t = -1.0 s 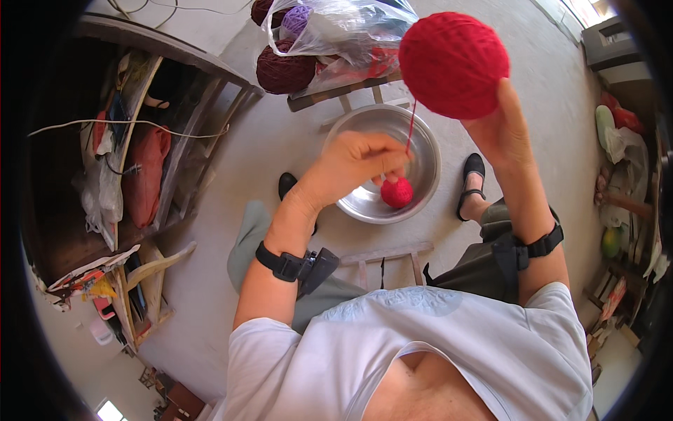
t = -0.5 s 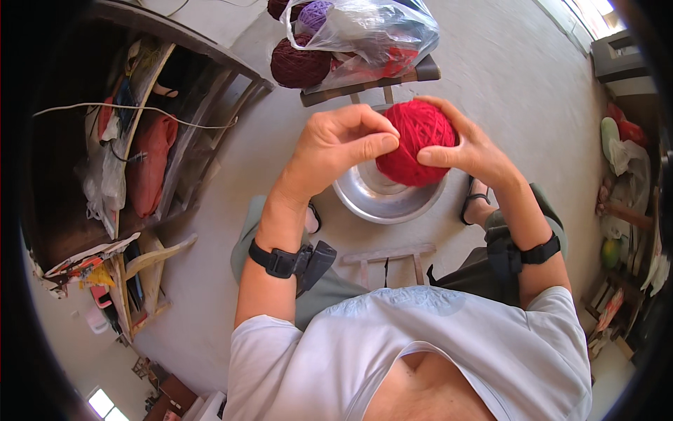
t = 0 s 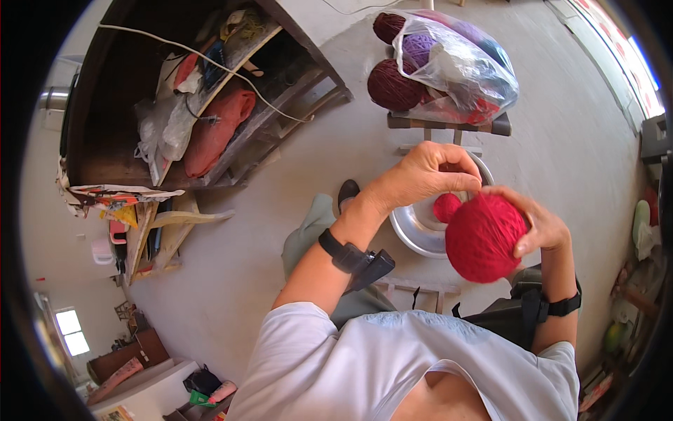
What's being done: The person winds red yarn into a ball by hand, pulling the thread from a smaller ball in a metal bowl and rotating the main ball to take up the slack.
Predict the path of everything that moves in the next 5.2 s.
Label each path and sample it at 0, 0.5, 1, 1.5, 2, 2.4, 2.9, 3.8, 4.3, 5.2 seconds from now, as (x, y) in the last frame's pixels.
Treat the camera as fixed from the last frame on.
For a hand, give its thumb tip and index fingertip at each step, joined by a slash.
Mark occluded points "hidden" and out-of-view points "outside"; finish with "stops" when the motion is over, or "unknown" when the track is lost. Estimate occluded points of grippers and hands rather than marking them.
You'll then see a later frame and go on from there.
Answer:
large red yarn ball: (487, 238) (517, 145) (486, 189) (480, 210) (543, 136) (496, 176) (493, 210) (480, 194) (484, 220) (483, 198)
left hand: (477, 185)/(477, 182) (481, 197)/(484, 197) (473, 187)/(473, 186) (474, 188)/(474, 183) (478, 197)/(480, 199) (471, 198)/(473, 198) (470, 162)/(469, 164) (474, 185)/(475, 182) (475, 181)/(474, 177) (472, 191)/(473, 189)
right hand: (516, 257)/(481, 193) (550, 154)/(523, 132) (491, 199)/(495, 156) (488, 228)/(482, 176) (578, 153)/(552, 119) (498, 190)/(511, 147) (520, 231)/(491, 174) (489, 195)/(490, 158) (500, 244)/(480, 179) (489, 206)/(489, 165)

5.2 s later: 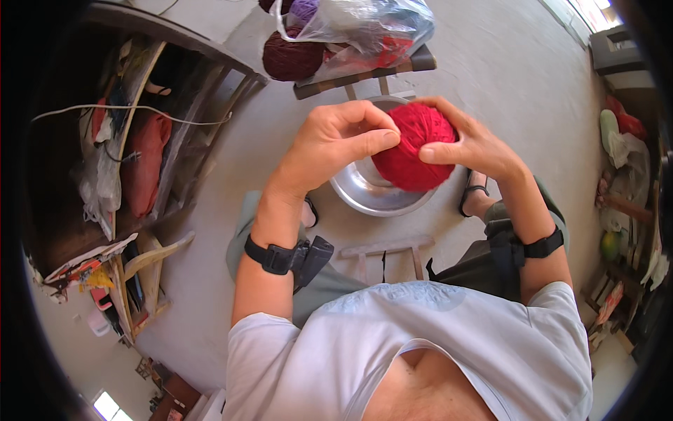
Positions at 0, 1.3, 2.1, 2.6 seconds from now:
large red yarn ball: (414, 146) (419, 175) (430, 86) (428, 91)
left hand: (393, 142)/(395, 140) (400, 154)/(400, 148) (416, 149)/(421, 143) (418, 161)/(421, 158)
right hand: (421, 155)/(416, 107) (437, 175)/(412, 128) (468, 77)/(440, 66) (439, 97)/(444, 67)

